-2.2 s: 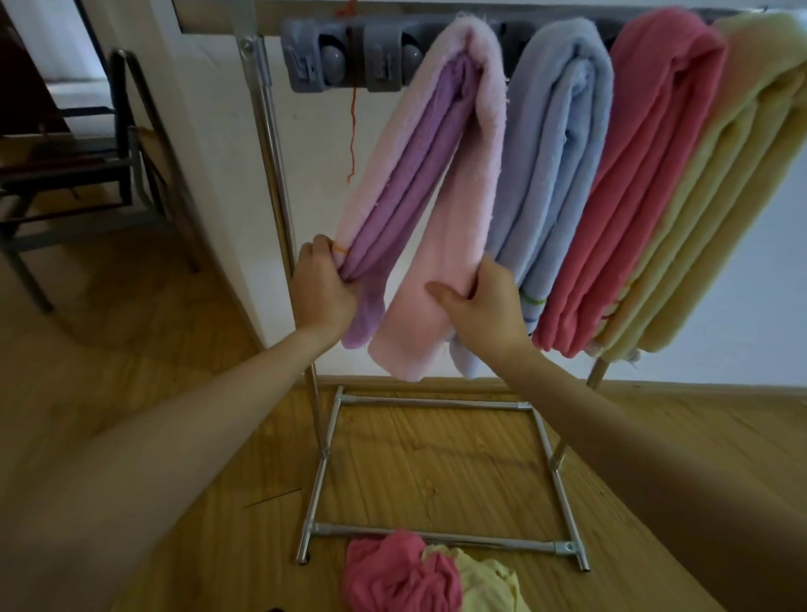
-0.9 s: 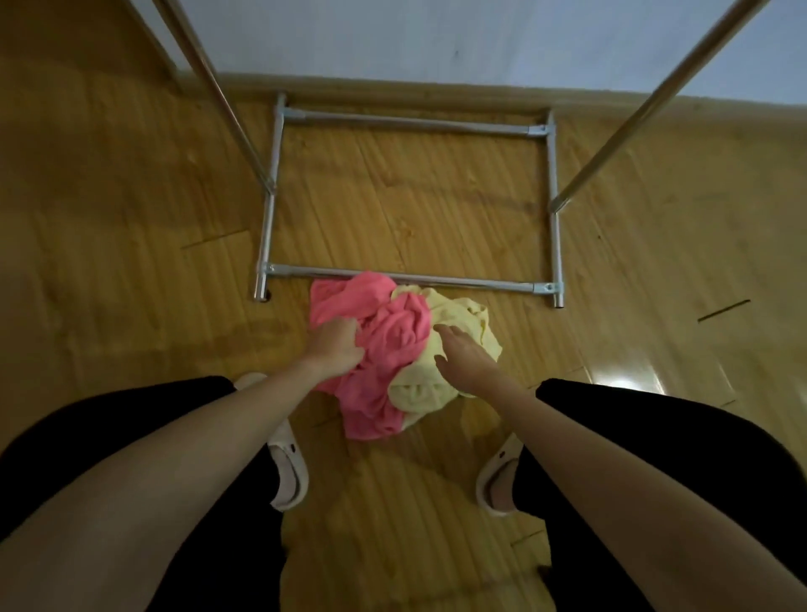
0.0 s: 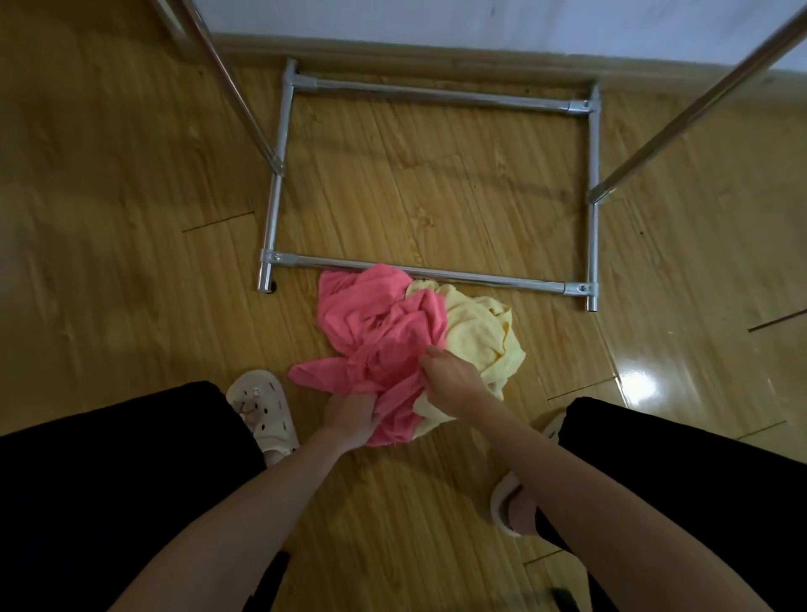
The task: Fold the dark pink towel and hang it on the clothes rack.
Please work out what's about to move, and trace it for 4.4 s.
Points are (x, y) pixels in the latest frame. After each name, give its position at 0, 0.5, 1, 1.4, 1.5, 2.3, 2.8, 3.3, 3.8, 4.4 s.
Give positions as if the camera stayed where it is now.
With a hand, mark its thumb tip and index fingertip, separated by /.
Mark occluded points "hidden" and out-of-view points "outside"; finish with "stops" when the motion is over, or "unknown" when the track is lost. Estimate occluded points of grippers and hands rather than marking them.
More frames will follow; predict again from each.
dark pink towel: (396, 366) outside hidden hidden hidden hidden hidden hidden hidden hidden
left hand: (379, 404)/(376, 403) (343, 373)/(347, 395) unknown
right hand: (425, 372)/(424, 371) (493, 357)/(498, 368) (540, 476)/(539, 472) unknown

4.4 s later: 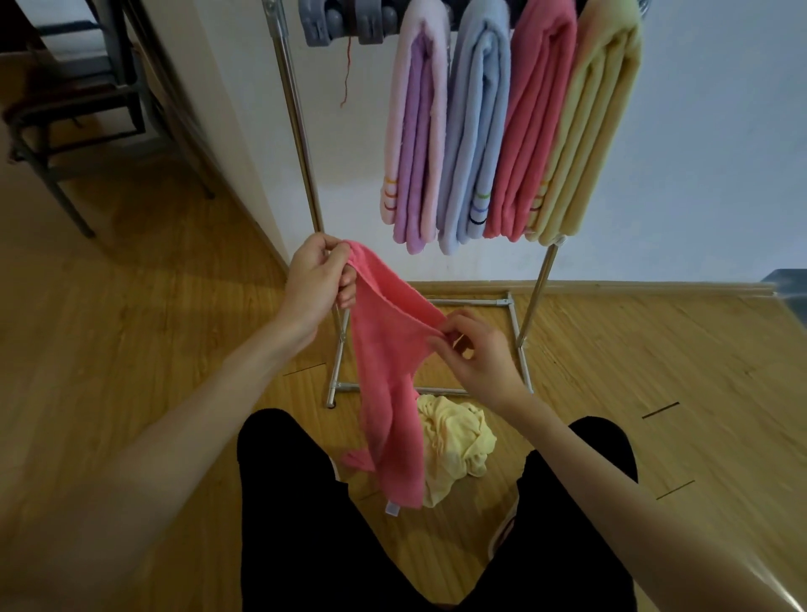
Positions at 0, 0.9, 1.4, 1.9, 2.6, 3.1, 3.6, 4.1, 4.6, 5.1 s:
dark pink towel: (391, 366) (436, 327) (420, 327) (429, 360) (450, 375) (438, 376) (439, 363) (445, 347) (434, 353) (437, 356)
left hand: (347, 244)/(355, 252) (379, 216)/(369, 223) (370, 226)/(360, 235) (395, 305)/(434, 306) (439, 326)/(448, 336) (455, 269)/(455, 271) (469, 258)/(457, 260) (467, 242)/(479, 215) (427, 385)/(416, 349) (421, 366)/(408, 373)
right hand: (430, 339)/(435, 341) (511, 257)/(513, 256) (509, 243)/(518, 227) (486, 242)/(470, 239) (491, 263)/(476, 256) (467, 265)/(469, 256) (480, 266)/(463, 248) (489, 232)/(480, 223) (471, 233)/(461, 226) (548, 300)/(541, 291)

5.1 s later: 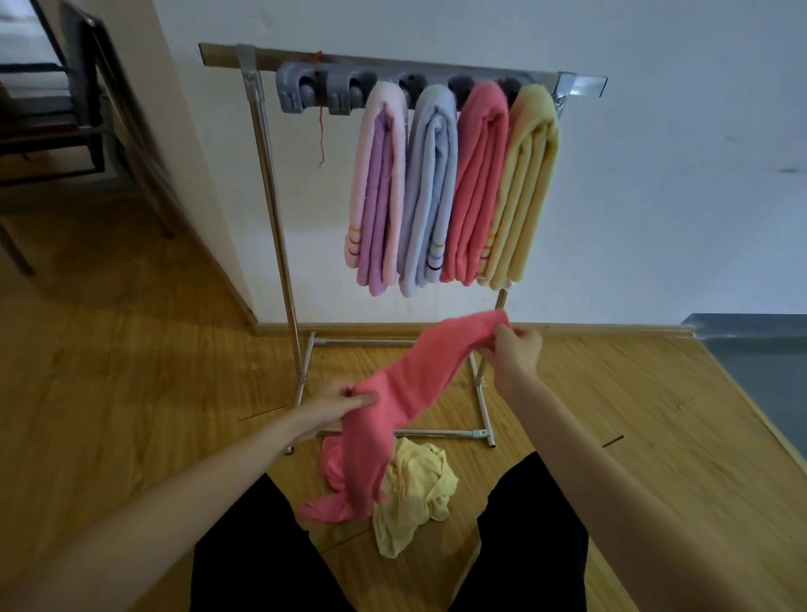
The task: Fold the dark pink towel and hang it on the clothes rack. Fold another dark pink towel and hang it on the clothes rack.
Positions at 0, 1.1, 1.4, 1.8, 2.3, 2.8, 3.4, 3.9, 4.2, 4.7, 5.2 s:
dark pink towel: (397, 391) (362, 328) (326, 269) (280, 147) (274, 104) (307, 135) (303, 152) (319, 177) (321, 199) (335, 188) (335, 188)
left hand: (382, 401)/(370, 409) (354, 326)/(360, 330) (312, 264)/(320, 269) (278, 172)/(303, 178) (272, 88)/(308, 62) (317, 115)/(323, 78) (321, 170)/(297, 116) (334, 243)/(327, 242) (335, 262)/(329, 263) (333, 347)/(330, 337) (335, 449)/(331, 444)
right hand: (495, 337)/(489, 329) (421, 315)/(433, 317) (417, 292)/(397, 280) (370, 201)/(336, 190) (333, 123)/(340, 82) (339, 152)/(349, 92) (345, 175)/(355, 136) (357, 217)/(361, 219) (357, 214)/(357, 217) (375, 333)/(376, 321) (373, 448)/(368, 429)

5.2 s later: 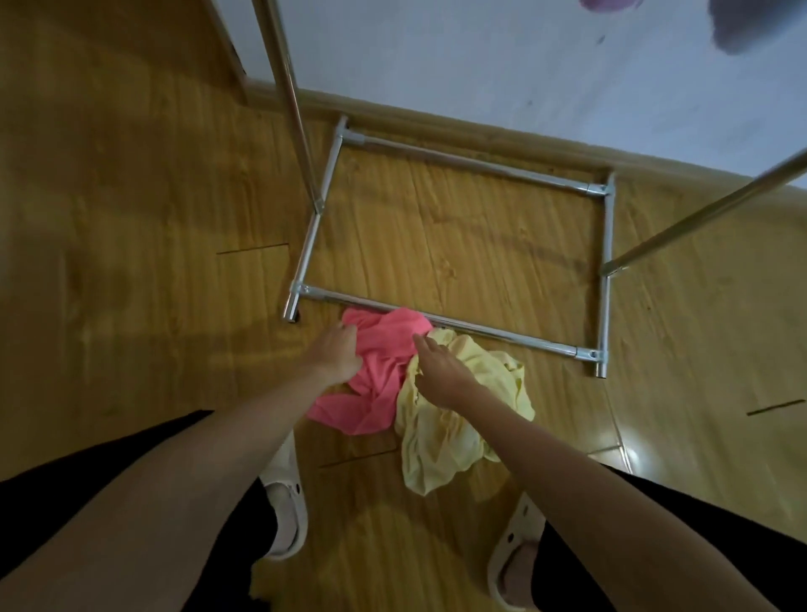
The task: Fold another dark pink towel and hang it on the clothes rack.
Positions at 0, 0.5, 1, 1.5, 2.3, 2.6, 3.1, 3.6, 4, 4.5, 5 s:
dark pink towel: (378, 368) (375, 368) (389, 377) (503, 529) hidden hidden hidden hidden hidden hidden hidden
left hand: (358, 355)/(352, 340) (367, 355)/(364, 358) (377, 356)/(377, 359) (443, 393)/(439, 388) unknown
right hand: (422, 373)/(418, 332) (407, 357)/(395, 323) (443, 351)/(436, 350) (582, 426)/(644, 512) unknown

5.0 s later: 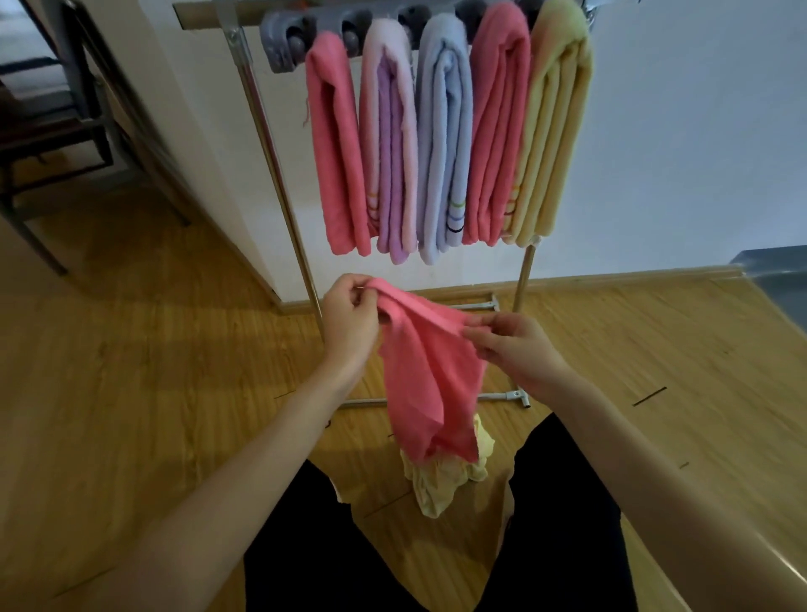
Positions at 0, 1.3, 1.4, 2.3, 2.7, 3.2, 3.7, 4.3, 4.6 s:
dark pink towel: (429, 368) (390, 373) (388, 373) (384, 345) (392, 352) (410, 355) (408, 353) (414, 373) (412, 372)
left hand: (369, 288)/(380, 282) (368, 257)/(365, 254) (362, 251)/(360, 249) (318, 236)/(325, 237) (326, 236)/(321, 246) (332, 232)/(353, 236) (377, 295)/(415, 306) (406, 337)/(406, 332) (415, 288)/(411, 290)
right hand: (462, 334)/(462, 330) (377, 339)/(399, 344) (393, 334)/(405, 341) (436, 298)/(444, 296) (444, 273)/(453, 272) (464, 221)/(457, 219) (453, 234)/(440, 232) (438, 248)/(427, 243) (434, 246)/(429, 238)

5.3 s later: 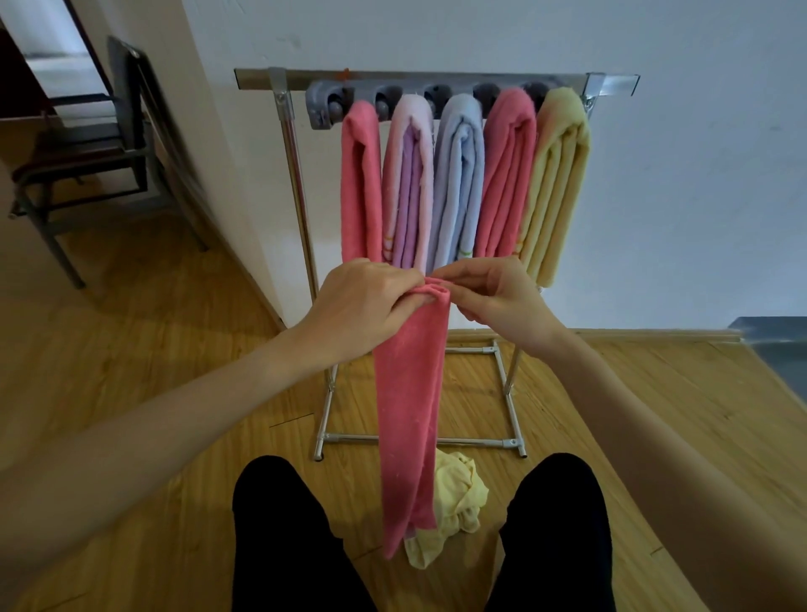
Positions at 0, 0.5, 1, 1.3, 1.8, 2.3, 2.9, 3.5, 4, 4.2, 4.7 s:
dark pink towel: (410, 401) (416, 383) (408, 379) (433, 372) (408, 393) (404, 402) (415, 371) (366, 230) (352, 71) (357, 86) (371, 112)
left hand: (441, 292)/(423, 292) (450, 264)/(431, 264) (405, 409)/(399, 377) (419, 432)/(414, 421) (428, 361)/(428, 370) (439, 363)/(444, 368) (375, 350)/(389, 335) (325, 229)/(343, 202) (298, 82)/(322, 60) (307, 102)/(328, 70) (330, 110)/(355, 84)
right hand: (440, 286)/(428, 277) (444, 278)/(436, 255) (428, 280)/(423, 268) (489, 266)/(487, 259) (487, 404)/(488, 411) (440, 374)/(412, 380) (466, 361)/(467, 359) (405, 235)/(387, 220) (386, 94)/(384, 77) (378, 104)/(380, 92) (401, 156)/(392, 128)

